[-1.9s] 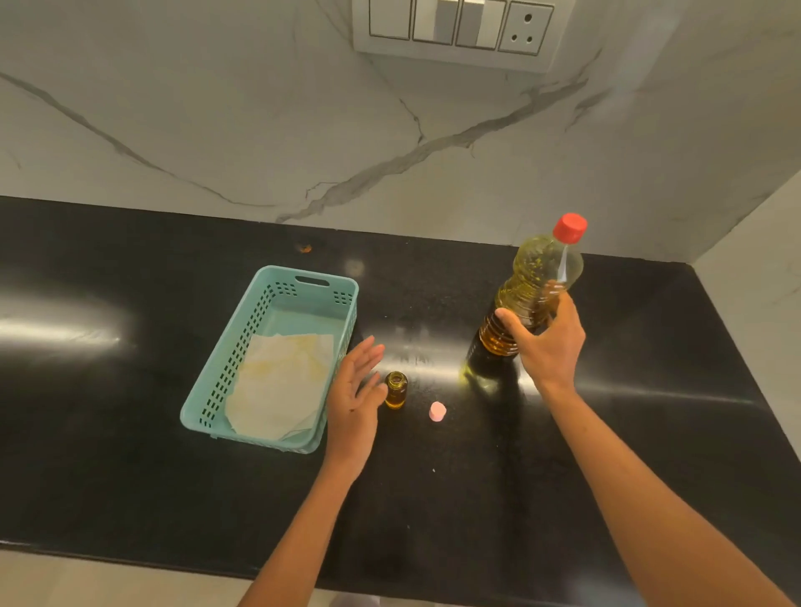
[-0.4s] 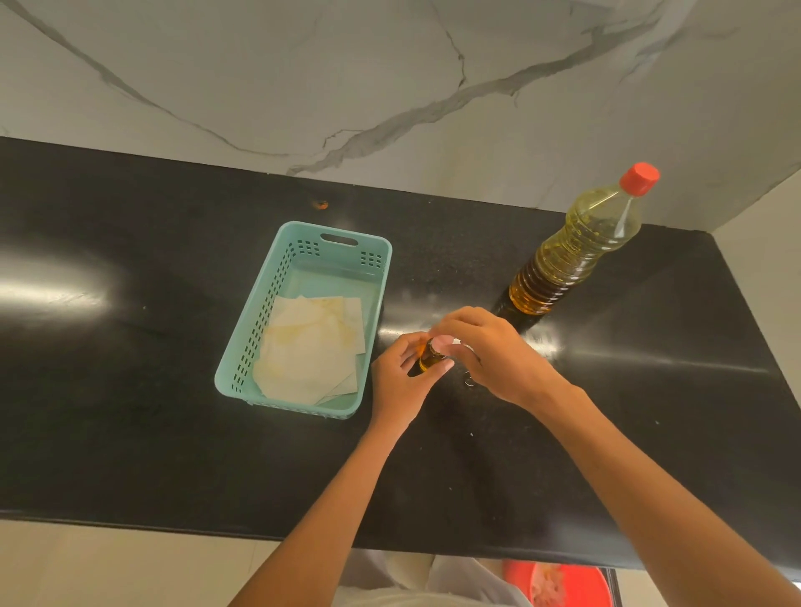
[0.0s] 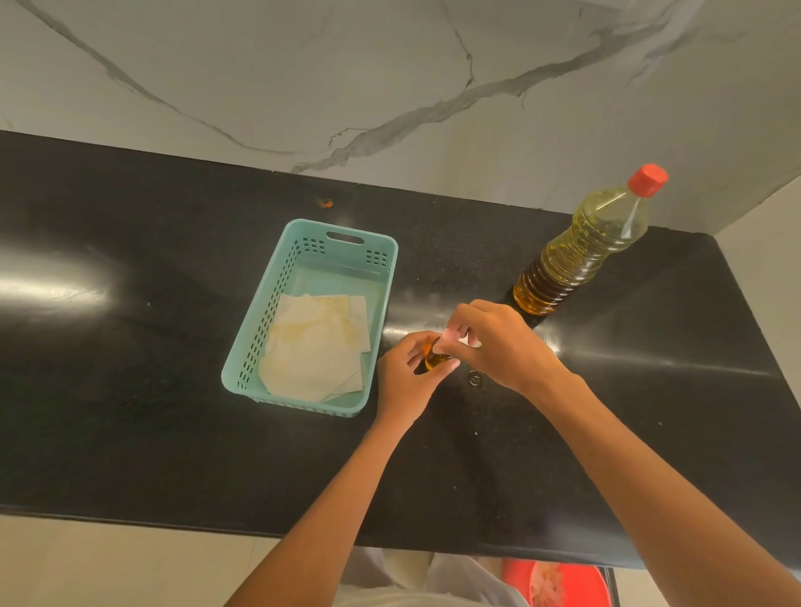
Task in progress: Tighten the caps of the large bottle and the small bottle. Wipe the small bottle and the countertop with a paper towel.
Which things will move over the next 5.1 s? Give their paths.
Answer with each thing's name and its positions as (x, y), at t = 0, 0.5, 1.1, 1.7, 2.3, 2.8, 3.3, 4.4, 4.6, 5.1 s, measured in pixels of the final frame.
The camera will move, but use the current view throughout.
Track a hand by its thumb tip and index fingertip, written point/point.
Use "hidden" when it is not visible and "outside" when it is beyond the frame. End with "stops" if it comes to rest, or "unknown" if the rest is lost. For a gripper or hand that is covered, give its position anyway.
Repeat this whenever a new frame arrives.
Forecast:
left hand: (456, 359)/(443, 340) (457, 360)/(441, 339) (457, 360)/(443, 340) (457, 359)/(441, 335) (459, 361)/(443, 338) (460, 362)/(444, 338) (455, 363)/(449, 343) (376, 350)/(372, 319) (258, 313)/(263, 287) (236, 299)/(238, 281)
right hand: (437, 347)/(448, 334) (444, 347)/(436, 333) (437, 347)/(439, 329) (436, 358)/(432, 325) (442, 351)/(432, 332) (444, 349)/(432, 333) (436, 340)/(438, 330) (427, 332)/(432, 307) (342, 340)/(343, 323) (315, 362)/(310, 348)

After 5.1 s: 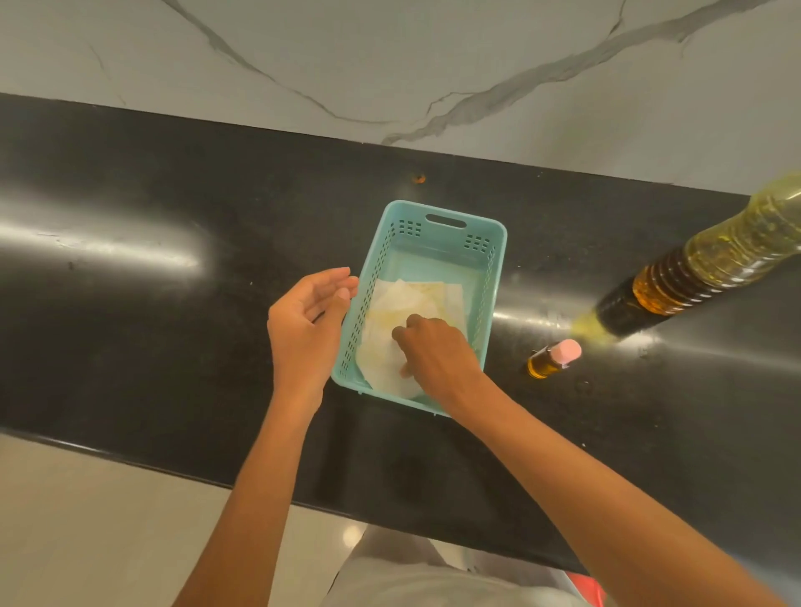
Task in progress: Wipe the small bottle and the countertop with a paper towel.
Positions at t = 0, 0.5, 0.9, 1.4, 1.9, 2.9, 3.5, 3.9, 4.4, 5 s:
white paper towel: (403, 338) (411, 330) (429, 312) (508, 324) (596, 375) (585, 350) (580, 337) (591, 349) (581, 341) (577, 378)
left hand: (346, 292)/(347, 273) (368, 284)/(366, 271) (444, 306)/(419, 280) (496, 321)/(500, 302) (584, 366)/(589, 355) (579, 347)/(577, 328) (578, 345)/(575, 331) (577, 346)/(568, 326) (577, 349)/(569, 324) (566, 349)/(568, 325)
right hand: (413, 354)/(406, 339) (436, 333)/(414, 323) (445, 308)/(431, 298) (529, 332)/(520, 318) (605, 384)/(601, 368) (590, 355)/(584, 335) (583, 339)/(573, 334) (601, 357)/(595, 339) (584, 347)/(570, 334) (587, 378)/(580, 367)

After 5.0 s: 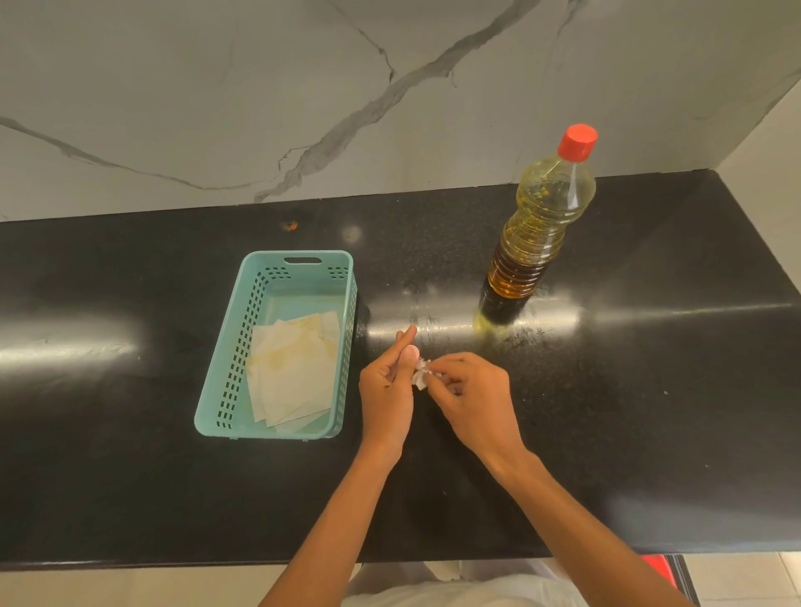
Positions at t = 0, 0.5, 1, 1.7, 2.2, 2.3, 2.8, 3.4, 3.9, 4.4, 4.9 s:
white paper towel: (422, 374) (440, 363) (431, 362) (442, 372) (430, 369) (434, 370) (427, 361) (441, 363) (429, 362) stops
right hand: (431, 372)/(422, 363) (440, 355)/(446, 345) (428, 349)/(423, 344) (446, 358)/(438, 346) (429, 356)/(425, 344) (429, 356)/(421, 346) (431, 346)/(423, 336) (444, 353)/(436, 340) (431, 352)/(430, 345) stops

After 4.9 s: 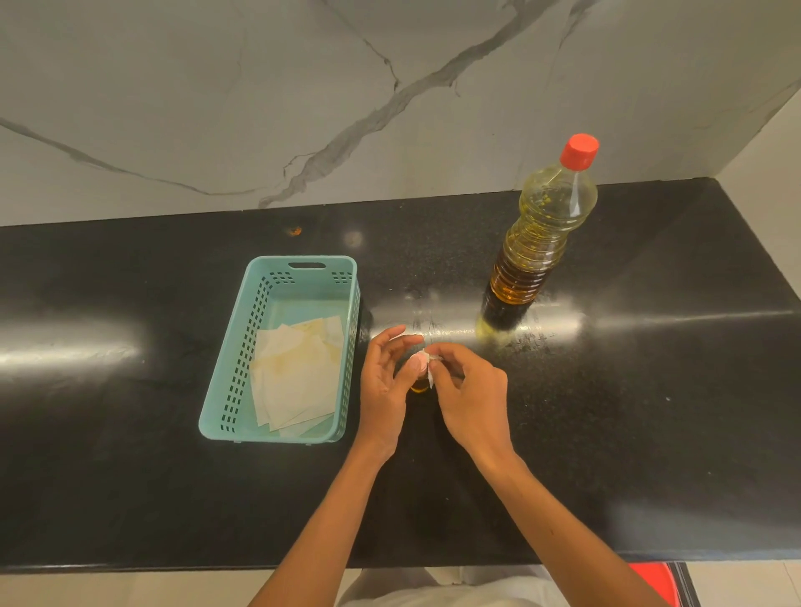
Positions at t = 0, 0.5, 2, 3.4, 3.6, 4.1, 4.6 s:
small pink cap: (419, 360) (417, 359) (417, 365) (401, 352) (401, 348) stops
white paper towel: (431, 370) (431, 376) (431, 378) (427, 378) (418, 359) (423, 374) (422, 385)
left hand: (424, 359)/(406, 332) (416, 350)/(423, 327) (419, 360)/(419, 333) (390, 341)/(428, 341) (392, 338)/(431, 334) (387, 328)/(424, 335) (396, 332)/(421, 338)
right hand: (435, 361)/(427, 351) (440, 370)/(433, 359) (433, 368)/(427, 358) (429, 369)/(422, 361) (422, 355)/(415, 340) (428, 372)/(418, 361) (426, 382)/(420, 374)

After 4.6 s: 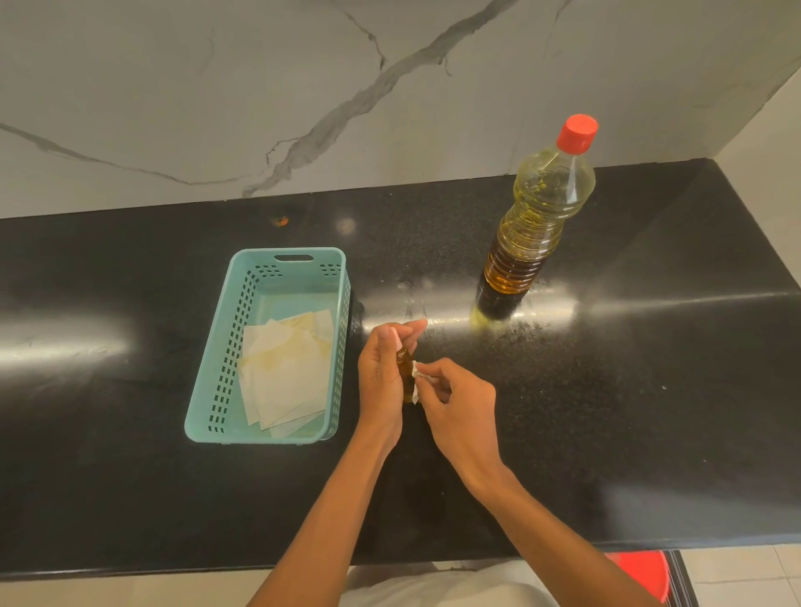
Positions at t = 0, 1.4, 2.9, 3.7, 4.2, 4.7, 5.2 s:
small oil bottle: (405, 370) (408, 363) (405, 360) (416, 348) (399, 336) (390, 330) (413, 272)
small pink cap: (393, 339) (394, 346) (396, 346) (390, 323) (366, 318) (359, 311) (413, 253)
white paper towel: (416, 380) (418, 357) (418, 353) (423, 375) (429, 344) (417, 366) (476, 401)
left hand: (388, 327)/(414, 333) (397, 338)/(411, 331) (403, 328)/(405, 350) (415, 339)/(406, 319) (396, 332)/(383, 311) (391, 322)/(380, 306) (427, 271)/(412, 253)
right hand: (419, 378)/(413, 369) (413, 361)/(413, 338) (415, 354)/(412, 346) (420, 362)/(422, 351) (434, 347)/(432, 332) (432, 367)/(426, 349) (491, 401)/(482, 386)

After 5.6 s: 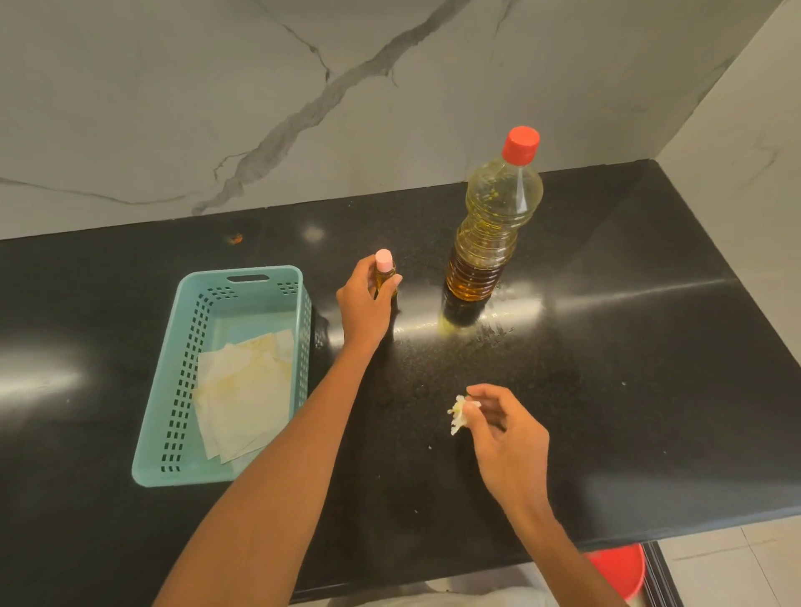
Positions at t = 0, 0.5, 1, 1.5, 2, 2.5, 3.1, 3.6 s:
white paper towel: (461, 413) (408, 392) (451, 353) (495, 337) (430, 345) (400, 341) (376, 339) (370, 307)
left hand: (397, 279)/(383, 262) (375, 378)/(362, 349) (369, 400)/(359, 369) (378, 399)/(359, 366) (369, 396)/(351, 361) (356, 399)/(345, 363) stops
right hand: (471, 406)/(468, 394) (420, 428)/(408, 409) (452, 372)/(448, 369) (489, 360)/(491, 372) (435, 356)/(435, 372) (406, 360)/(403, 364) (385, 341)/(386, 348) (379, 318)/(380, 328)

